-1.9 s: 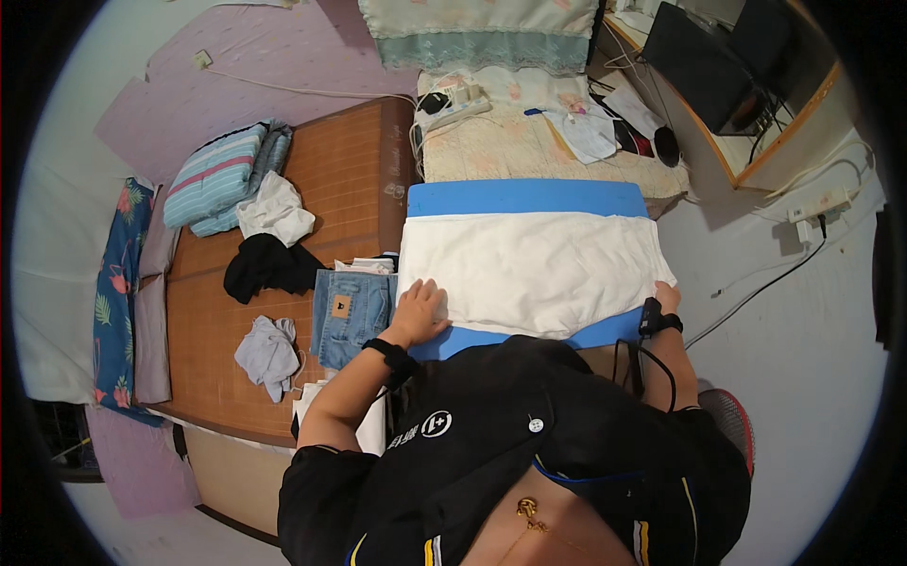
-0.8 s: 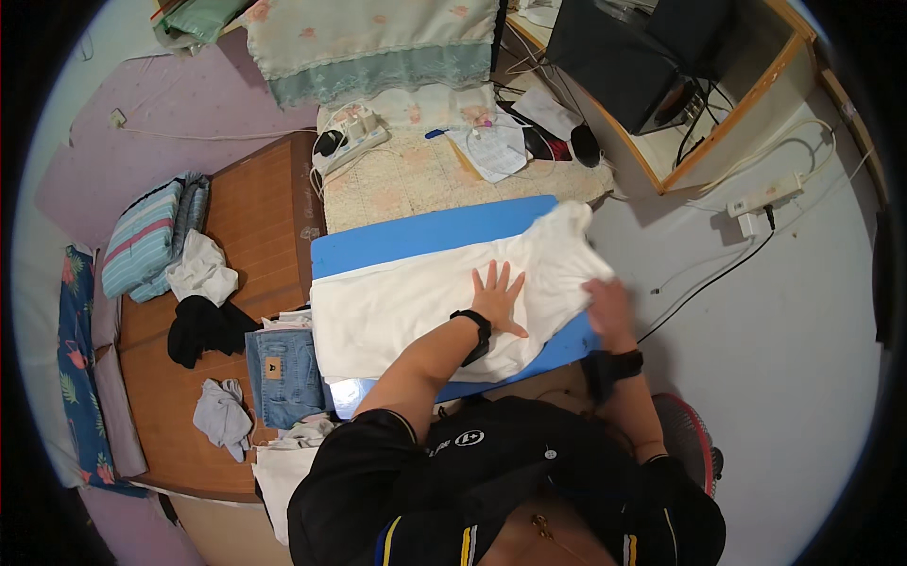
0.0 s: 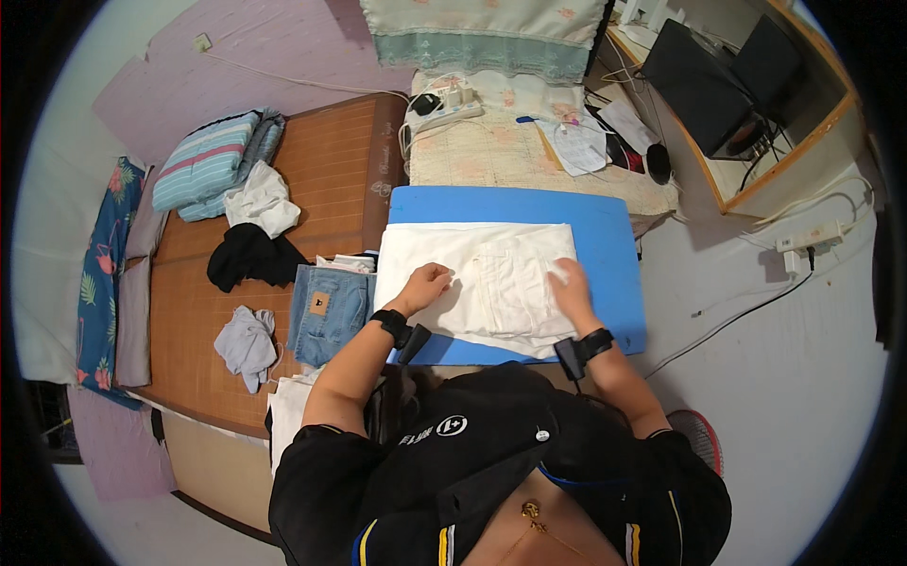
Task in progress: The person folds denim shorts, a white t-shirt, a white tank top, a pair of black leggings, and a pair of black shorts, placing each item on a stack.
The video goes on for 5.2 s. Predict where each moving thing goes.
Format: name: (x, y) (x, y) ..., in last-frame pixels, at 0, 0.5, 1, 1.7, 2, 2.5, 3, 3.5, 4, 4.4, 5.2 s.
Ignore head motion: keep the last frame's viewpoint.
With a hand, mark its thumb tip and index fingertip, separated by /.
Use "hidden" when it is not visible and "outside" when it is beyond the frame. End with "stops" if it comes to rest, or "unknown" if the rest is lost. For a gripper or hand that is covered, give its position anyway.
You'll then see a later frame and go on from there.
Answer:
white pants: (479, 283) (497, 278) (497, 276) (496, 275) (493, 276) (498, 277) (498, 277) (498, 273) (499, 223) (492, 275) (498, 280)
left hand: (447, 275)/(449, 275) (414, 289)/(412, 284) (369, 291)/(358, 278) (361, 295)/(363, 289) (357, 255)/(363, 255) (361, 291)/(367, 295) (358, 293)/(361, 302) (350, 205)/(352, 223) (360, 153)/(362, 167) (344, 286)/(342, 296) (362, 307)/(354, 305)
right hand: (545, 278)/(554, 265) (608, 273)/(618, 273) (533, 317)/(538, 304) (537, 329)/(538, 318) (549, 312)/(551, 309) (544, 325)/(549, 315) (543, 327)/(547, 318) (537, 327)/(541, 317) (556, 305)/(563, 299) (541, 328)/(539, 314) (566, 323)/(563, 309)

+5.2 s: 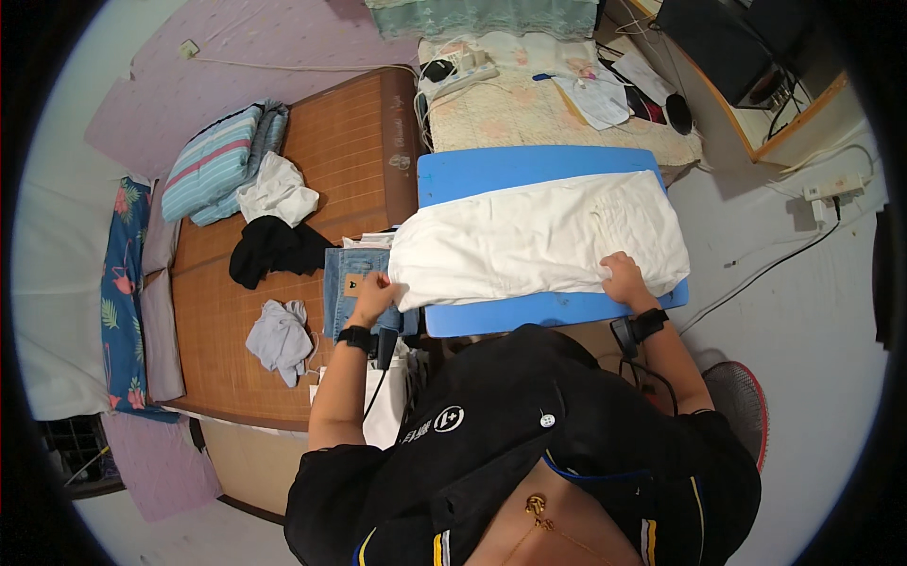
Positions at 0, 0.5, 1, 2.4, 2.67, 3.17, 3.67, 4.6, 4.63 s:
white pants: (539, 241) (542, 243) (556, 240) (591, 237) (585, 240) (553, 251) (544, 255) stops
left hand: (402, 282)/(393, 281) (406, 294)/(409, 303) (419, 246)/(427, 248) (532, 275)/(525, 237) (519, 273)/(511, 232) (494, 207)/(491, 191) (492, 196)/(487, 197) (475, 195)/(471, 196) (476, 191)/(471, 191)
right hand: (610, 279)/(605, 265) (513, 295)/(503, 274) (488, 309)/(482, 261) (614, 272)/(625, 256) (614, 275)/(624, 263) (589, 226)/(589, 226) (556, 214)/(557, 206) (558, 200)/(563, 199) (558, 200)/(564, 199)

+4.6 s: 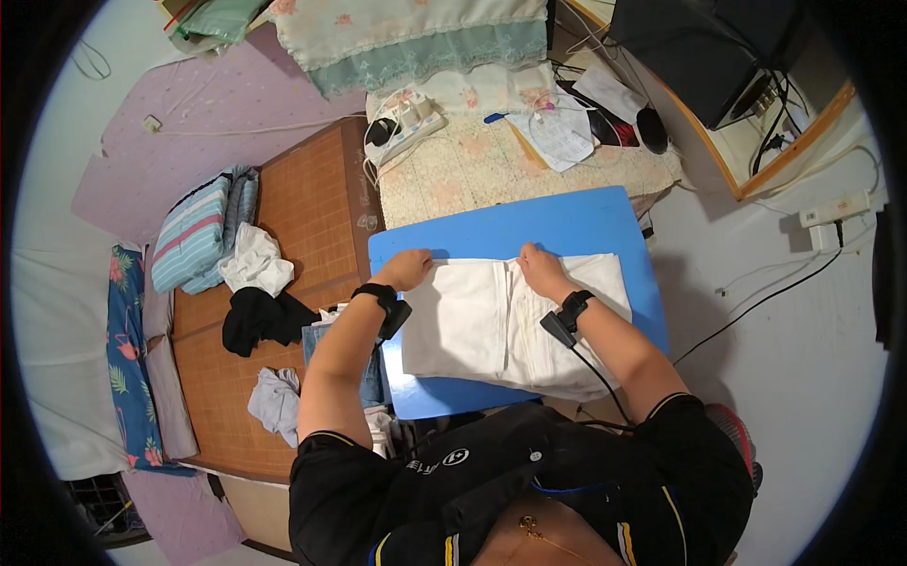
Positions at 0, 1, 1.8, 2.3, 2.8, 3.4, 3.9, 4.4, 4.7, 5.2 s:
white pants: (507, 323) (518, 314) (450, 318) (447, 316) (451, 336) (459, 321) stops
left hand: (429, 265)/(426, 264) (519, 333)/(510, 292) (434, 378)/(439, 372) (394, 351)/(412, 358) (381, 329)/(390, 339) (353, 326)/(361, 332) (457, 315)/(438, 284) (459, 343)/(426, 301) (470, 374)/(436, 331) (431, 362)/(389, 351)
right hand: (518, 260)/(525, 257) (613, 323)/(616, 322) (424, 314)/(426, 305) (493, 319)/(494, 293) (471, 331)/(488, 313) (478, 237)/(489, 230) (459, 289)/(453, 262) (472, 293)/(474, 261) (487, 318)/(491, 285) (507, 294)/(521, 267)

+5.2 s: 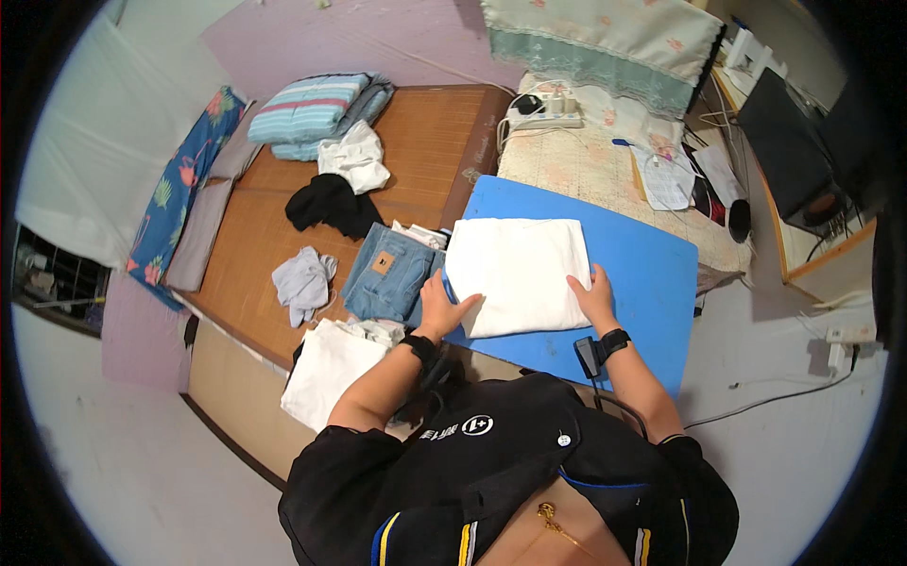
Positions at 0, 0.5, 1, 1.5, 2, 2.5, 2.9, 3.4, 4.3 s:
white pants: (519, 275) (490, 271) (380, 272) (386, 273) (396, 275) stops
light gray-blue top with strings: (303, 282) (303, 282) (303, 282) (303, 282) (303, 282) (303, 282) (303, 282) (303, 279) (394, 143)
left hand: (481, 298)/(450, 272) (454, 284)/(459, 286) (386, 302)/(384, 299) (385, 306)/(360, 290) (403, 302)/(375, 269) (398, 289)/(377, 271) (339, 281)/(332, 279) (328, 266)/(325, 269) (366, 88)/(386, 53)
right hand: (571, 280)/(592, 267) (528, 267)/(529, 265) (404, 243)/(406, 239) (429, 244)/(428, 245) (411, 294)/(407, 258) (419, 291)/(414, 257) (397, 262)/(397, 249) (406, 255)/(403, 247) (448, 207)/(466, 165)

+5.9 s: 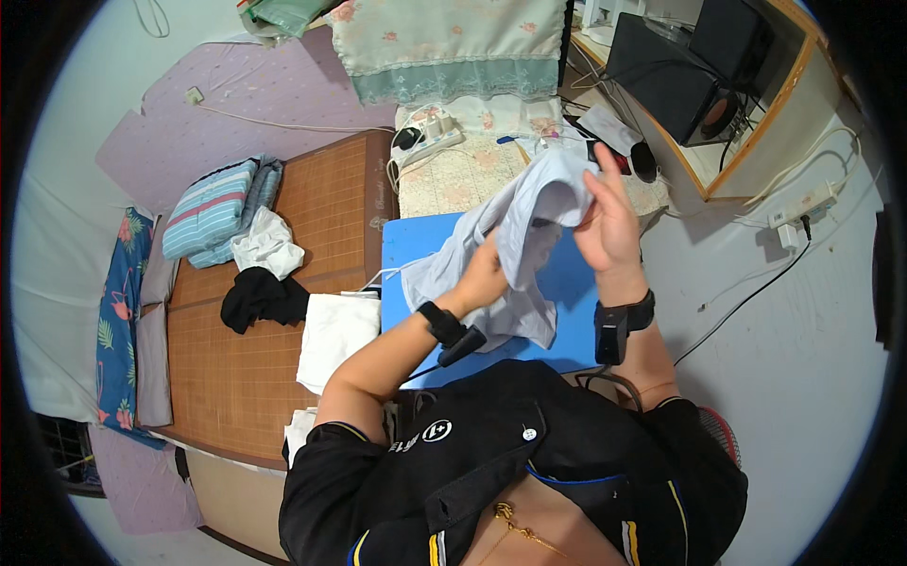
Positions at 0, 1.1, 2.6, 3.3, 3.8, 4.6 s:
light gray-blue top with strings: (507, 255) (489, 282) (466, 306) (468, 310) (481, 179) (499, 259)
left hand: (525, 267)/(527, 238) (430, 278)/(441, 261) (382, 290)/(387, 296) (406, 293)/(399, 297) (379, 98)/(377, 102) (430, 336)/(437, 329)
right hand: (588, 179)/(582, 149) (589, 216)/(588, 226) (561, 270)/(564, 264) (530, 264)/(531, 262) (588, 92)/(594, 99) (583, 330)/(579, 327)

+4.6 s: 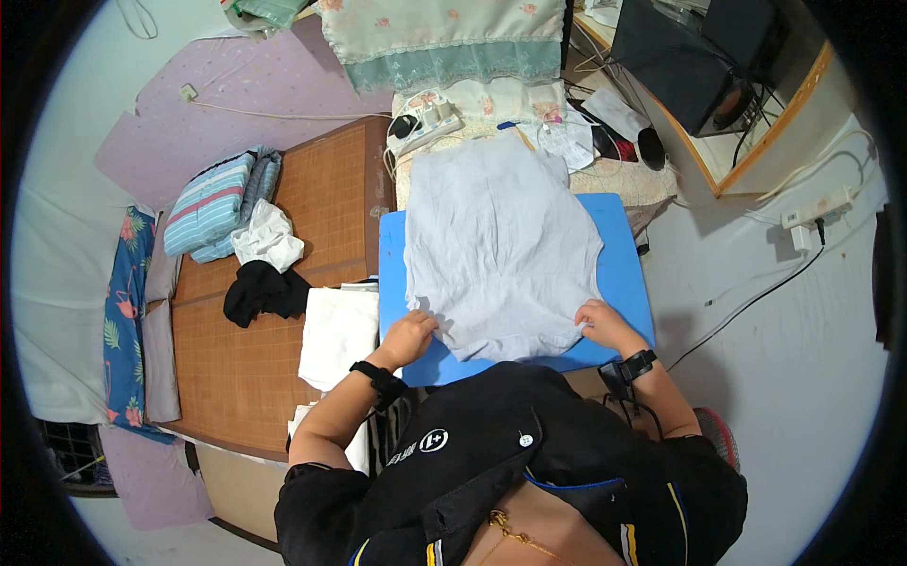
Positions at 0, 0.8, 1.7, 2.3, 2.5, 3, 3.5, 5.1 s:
light gray-blue top with strings: (499, 252) (498, 264) (518, 270) (505, 268) (497, 277) (500, 280) (530, 273) (511, 249)
left hand: (427, 333)/(435, 325) (414, 320)/(409, 309) (432, 256)/(428, 267) (460, 262)/(454, 256) (454, 272)/(452, 271) (449, 247)/(461, 252) (449, 234)/(447, 233) (389, 172)/(384, 175)
right hand: (586, 326)/(581, 323) (569, 305)/(573, 299) (606, 250)/(617, 257) (516, 297)/(512, 288) (522, 272)/(524, 269) (484, 263)/(490, 261) (631, 201)/(627, 206) (614, 169)/(615, 174)

